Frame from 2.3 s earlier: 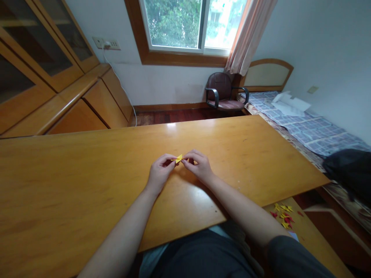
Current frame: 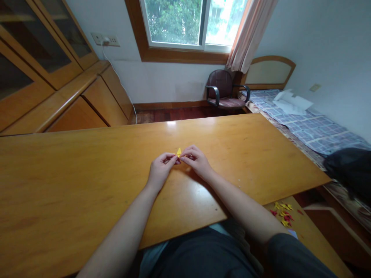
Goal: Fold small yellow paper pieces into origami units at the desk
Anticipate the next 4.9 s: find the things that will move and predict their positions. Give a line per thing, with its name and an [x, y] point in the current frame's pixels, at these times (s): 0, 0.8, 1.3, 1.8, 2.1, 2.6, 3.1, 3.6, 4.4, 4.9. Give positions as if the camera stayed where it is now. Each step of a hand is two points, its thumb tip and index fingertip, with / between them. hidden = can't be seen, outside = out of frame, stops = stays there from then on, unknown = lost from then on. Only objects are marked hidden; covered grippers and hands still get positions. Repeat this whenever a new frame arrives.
right hand: [181, 158]/[181, 159] [182, 157]/[181, 158] [181, 158]/[181, 159] [181, 157]/[183, 157] [181, 157]/[184, 157] [181, 159]/[182, 151] [182, 157]/[184, 154] [183, 155]/[185, 154] [181, 158]/[183, 152] [181, 158]/[182, 152]

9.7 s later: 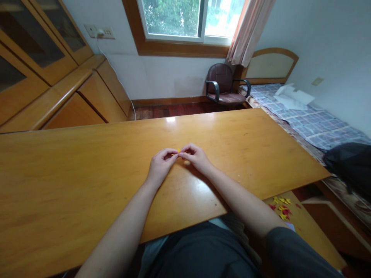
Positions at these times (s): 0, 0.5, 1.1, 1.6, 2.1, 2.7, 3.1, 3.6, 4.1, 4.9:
left hand: [178, 155]/[177, 154] [175, 154]/[174, 153] [177, 153]/[172, 153] [178, 154]/[178, 153] [177, 153]/[174, 148] [178, 156]/[179, 155] [178, 156]/[178, 154] stops

